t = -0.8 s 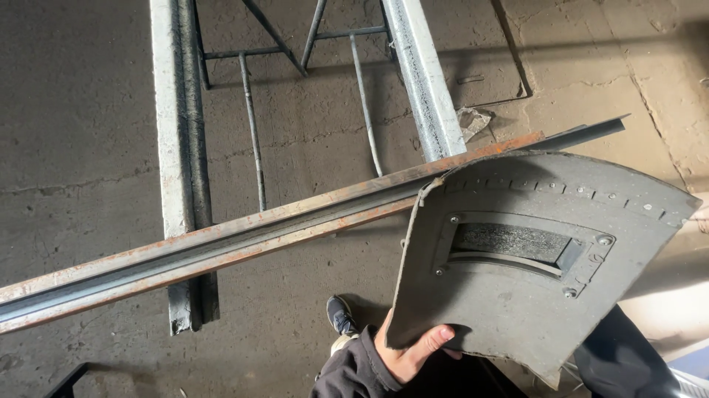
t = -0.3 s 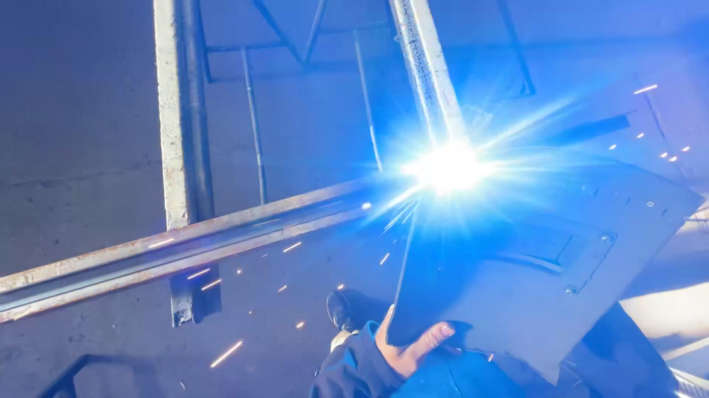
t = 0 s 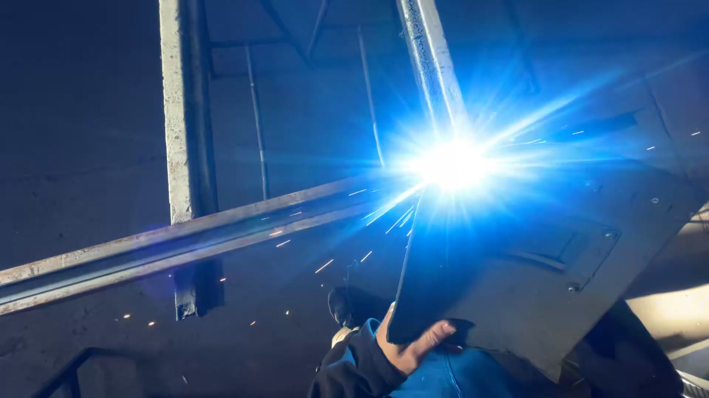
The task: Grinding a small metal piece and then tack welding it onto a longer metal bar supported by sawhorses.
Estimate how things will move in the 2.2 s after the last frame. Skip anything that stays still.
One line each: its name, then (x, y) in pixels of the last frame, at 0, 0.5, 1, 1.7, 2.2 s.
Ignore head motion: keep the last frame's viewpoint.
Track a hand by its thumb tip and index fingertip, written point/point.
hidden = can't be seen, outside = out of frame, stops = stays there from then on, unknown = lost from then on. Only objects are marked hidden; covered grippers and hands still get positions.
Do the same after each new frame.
gray handheld welding shield: (532, 254) (531, 249) (369, 210) (356, 218) (349, 216)
left hand: (449, 330)/(449, 314) (444, 326)/(446, 318) (369, 301)/(375, 284) (352, 305)/(352, 282) (349, 303)/(348, 281)
right hand: (522, 235)/(521, 257) (534, 219)/(533, 249) (543, 232)/(548, 265) (540, 216)/(545, 251) (550, 214)/(550, 251)

